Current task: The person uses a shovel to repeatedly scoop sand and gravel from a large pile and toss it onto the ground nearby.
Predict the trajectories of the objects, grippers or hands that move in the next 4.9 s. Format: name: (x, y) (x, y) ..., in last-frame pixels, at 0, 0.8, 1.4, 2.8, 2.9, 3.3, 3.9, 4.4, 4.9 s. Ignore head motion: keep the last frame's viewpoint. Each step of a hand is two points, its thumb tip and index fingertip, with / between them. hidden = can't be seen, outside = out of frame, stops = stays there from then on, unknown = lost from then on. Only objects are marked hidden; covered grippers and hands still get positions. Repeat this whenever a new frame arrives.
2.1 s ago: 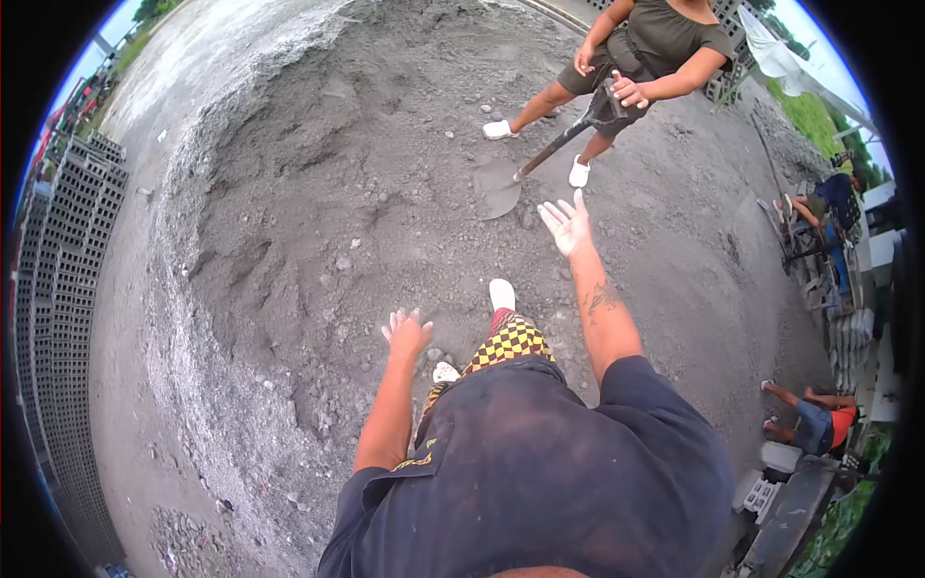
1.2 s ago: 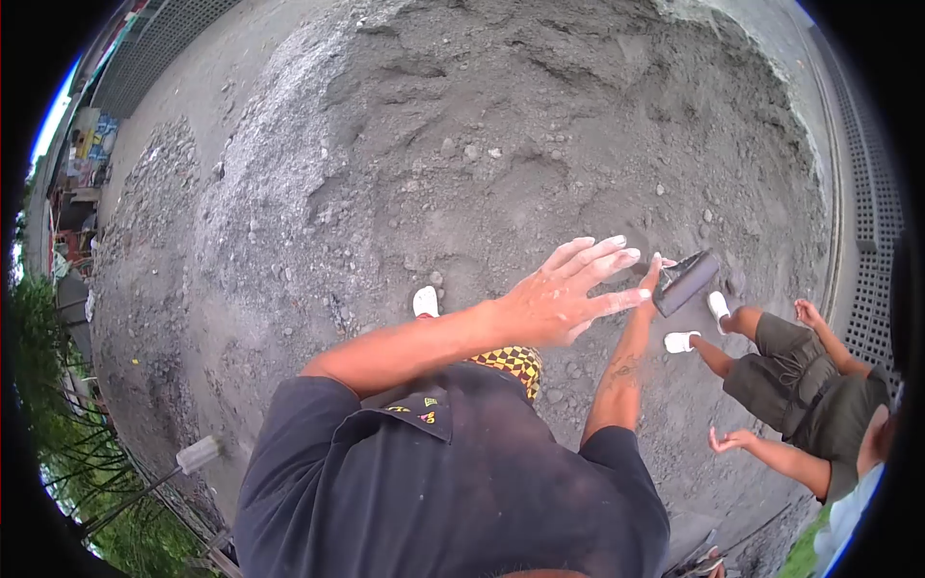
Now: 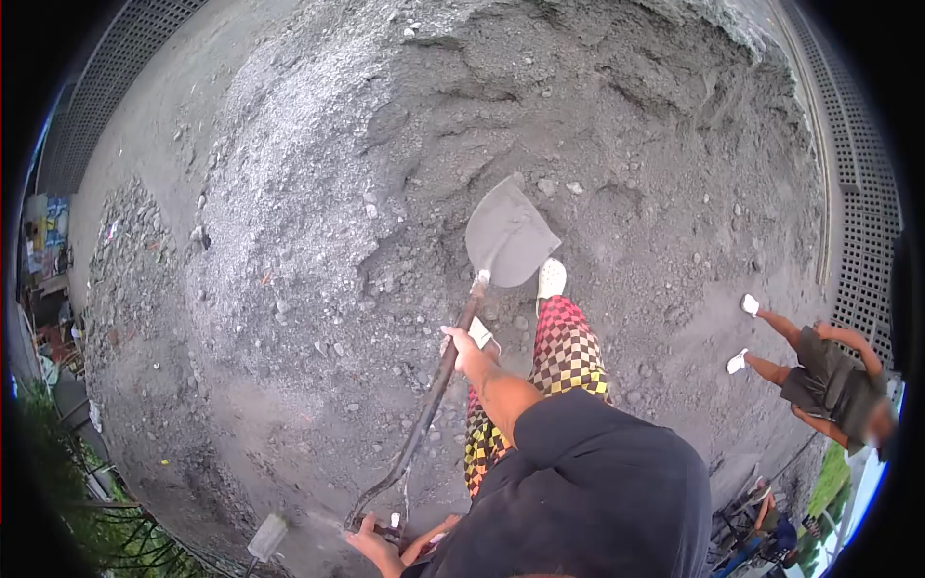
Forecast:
metal shovel with D-handle: (461, 329) (562, 191) (544, 243) (662, 411) (648, 385) (534, 307) (455, 308) (509, 302) (563, 267)
left hand: (371, 515)/(365, 519) (482, 366)/(470, 371) (358, 367)/(351, 361) (566, 376)/(560, 381) (515, 372)/(507, 377) (391, 409)/(384, 417) (356, 413)/(350, 418) (442, 427)/(438, 430) (502, 383)/(498, 385)
right hand: (441, 328)/(449, 334) (555, 181)/(558, 183) (535, 230)/(540, 237) (677, 404)/(671, 407) (657, 376)/(652, 380) (510, 298)/(511, 300) (441, 305)/(442, 307) (496, 300)/(499, 302) (552, 263)/(554, 265)

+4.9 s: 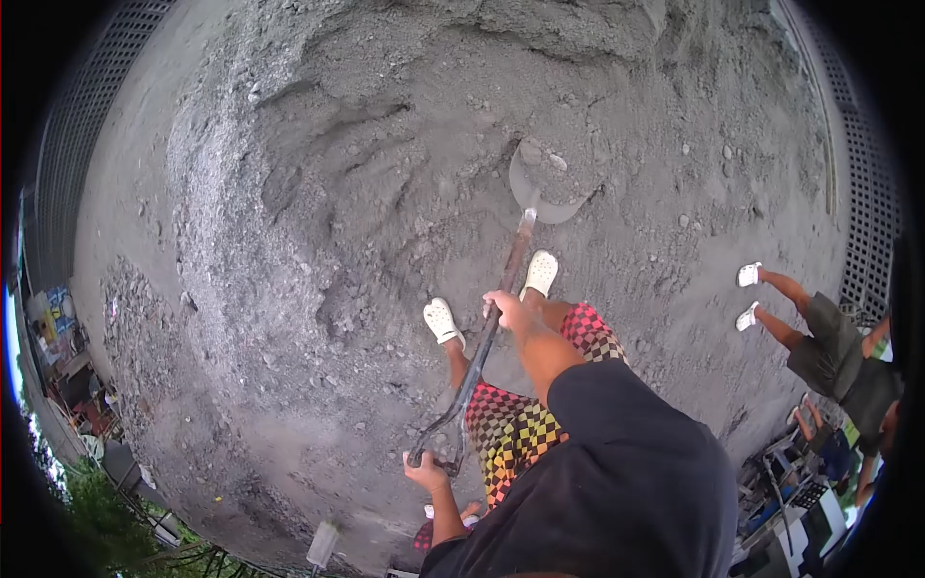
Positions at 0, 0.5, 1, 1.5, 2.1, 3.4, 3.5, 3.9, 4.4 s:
metal shovel with D-handle: (504, 289) (482, 306) (476, 388) (642, 512) (653, 496) (506, 340) (522, 318) (544, 271) (502, 304)
left hand: (429, 451)/(426, 452) (380, 445)/(377, 446) (331, 482)/(327, 481) (575, 539)/(580, 538) (581, 503)/(576, 502) (401, 348)/(417, 392) (432, 316)/(441, 359) (494, 241)/(493, 274) (409, 335)/(406, 337)
right hand: (487, 293)/(489, 294) (470, 295)/(473, 296) (452, 367)/(453, 367) (646, 478)/(642, 482) (660, 462)/(654, 466) (486, 332)/(469, 339) (501, 308)/(483, 316) (536, 251)/(518, 251) (538, 374)/(519, 357)

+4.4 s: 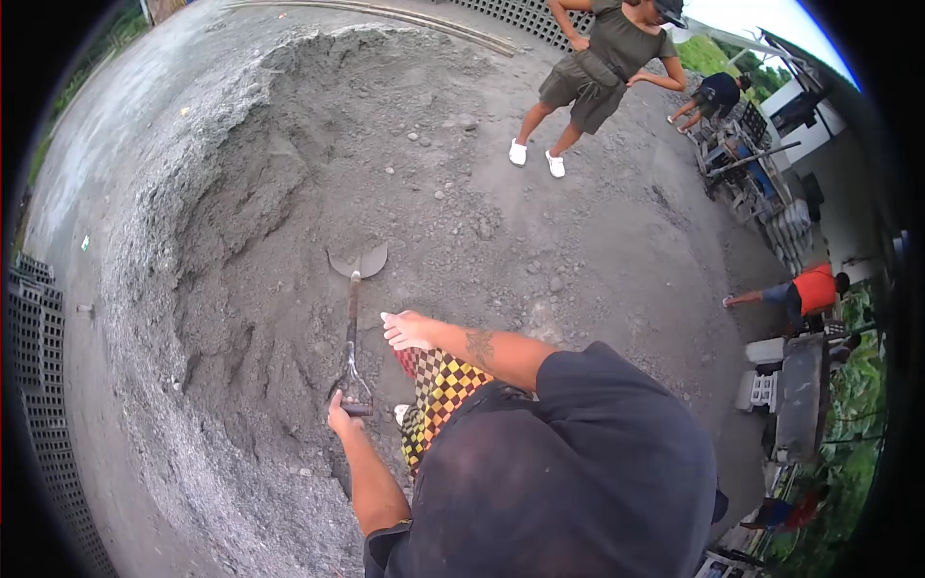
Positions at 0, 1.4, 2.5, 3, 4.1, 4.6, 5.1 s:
metal shovel with D-handle: (353, 325) (550, 225) (488, 386) (462, 394) (466, 411) (446, 428) (407, 401)
left hand: (340, 391)/(342, 396) (492, 300)/(490, 290) (438, 506)/(446, 499) (473, 466)/(471, 459) (508, 504)/(485, 503) (470, 478)/(452, 480) (404, 431)/(389, 437)
right hand: (383, 314)/(384, 329) (535, 230)/(538, 238) (459, 400)/(451, 403) (503, 381)/(496, 369) (439, 430)/(442, 431) (460, 448)/(467, 453) (409, 407)/(413, 413)

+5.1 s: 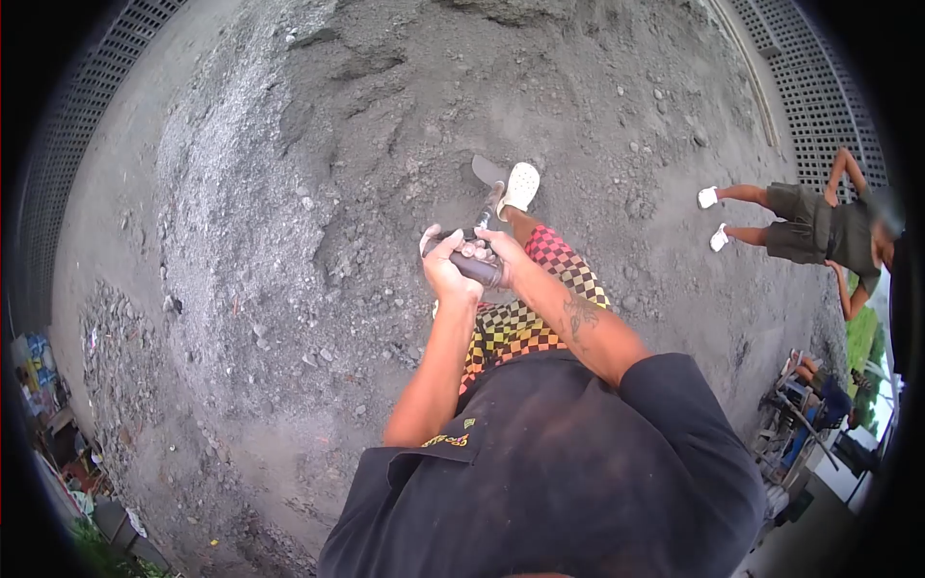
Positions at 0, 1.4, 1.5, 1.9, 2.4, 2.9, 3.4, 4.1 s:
metal shovel with D-handle: (486, 220) (484, 208) (484, 201) (588, 229) (602, 276) (424, 295) (558, 162) (674, 283)
left hand: (457, 235)/(435, 228) (440, 325)/(425, 325) (419, 333)/(408, 335) (513, 297)/(506, 282) (468, 369)/(453, 366) (370, 475)/(363, 478) (510, 206)/(505, 208) (563, 324)/(560, 316)
right hand: (474, 229)/(473, 237) (466, 210)/(469, 212) (466, 211)/(470, 213) (588, 230)/(591, 238) (609, 260)/(607, 270) (407, 297)/(411, 302) (539, 161)/(542, 166) (685, 275)/(681, 285)

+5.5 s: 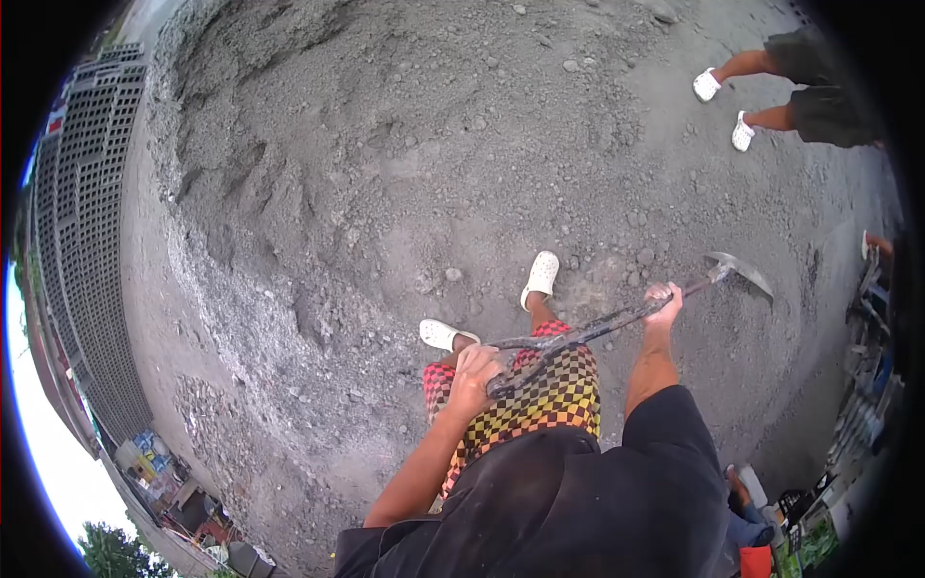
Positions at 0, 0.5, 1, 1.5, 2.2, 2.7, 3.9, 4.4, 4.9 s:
metal shovel with D-handle: (650, 306) (510, 301) (313, 205) (273, 133) (352, 135) (372, 122) (610, 259) (691, 378) (398, 371)
left hand: (503, 381)/(503, 370) (388, 432)/(383, 424) (265, 277)/(272, 290) (197, 167)/(203, 183) (296, 246)/(295, 249) (285, 258)/(280, 261) (394, 315)/(383, 313) (461, 371)/(466, 360) (304, 521)/(288, 505)
right hand: (672, 282)/(670, 294) (500, 275)/(504, 277) (319, 220)/(318, 231) (279, 126)/(278, 141) (354, 143)/(375, 154) (376, 139)/(379, 141) (610, 231)/(606, 242) (715, 338)/(706, 349) (433, 297)/(437, 296)

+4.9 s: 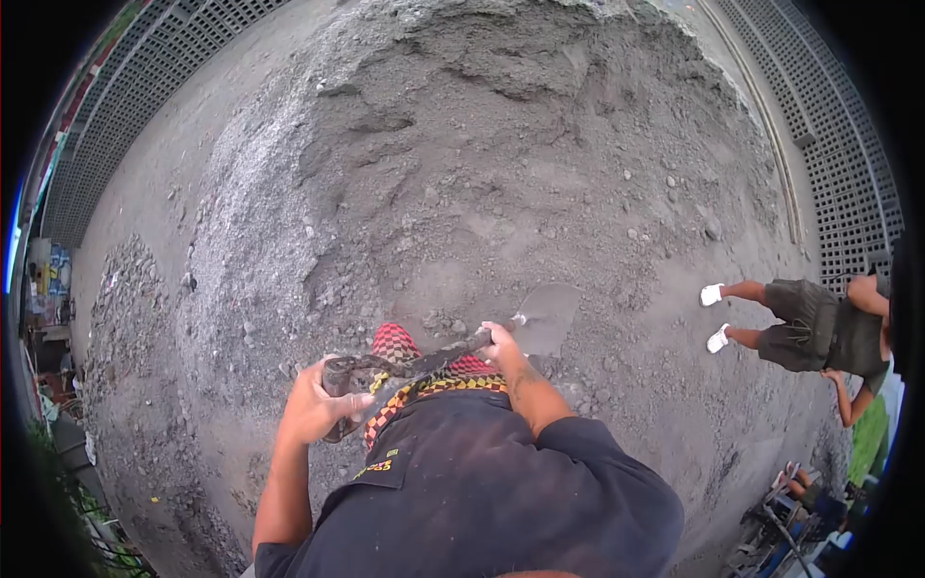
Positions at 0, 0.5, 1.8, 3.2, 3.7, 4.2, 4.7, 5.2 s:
metal shovel with D-handle: (474, 342) (347, 242) (353, 226) (471, 364) (475, 487) (465, 513) (397, 489) (326, 522)
left hand: (371, 403)/(358, 381) (295, 292)/(290, 297) (343, 267)/(336, 260) (445, 386)/(438, 388) (484, 553)/(470, 546) (488, 553)/(474, 546) (403, 571)/(393, 565) outside
right hand: (483, 320)/(484, 323) (344, 264)/(344, 269) (363, 275)/(368, 277) (574, 484)/(572, 481) (592, 499)/(589, 496) (560, 470)/(559, 468) (407, 462)/(407, 467) (317, 512)/(320, 514)

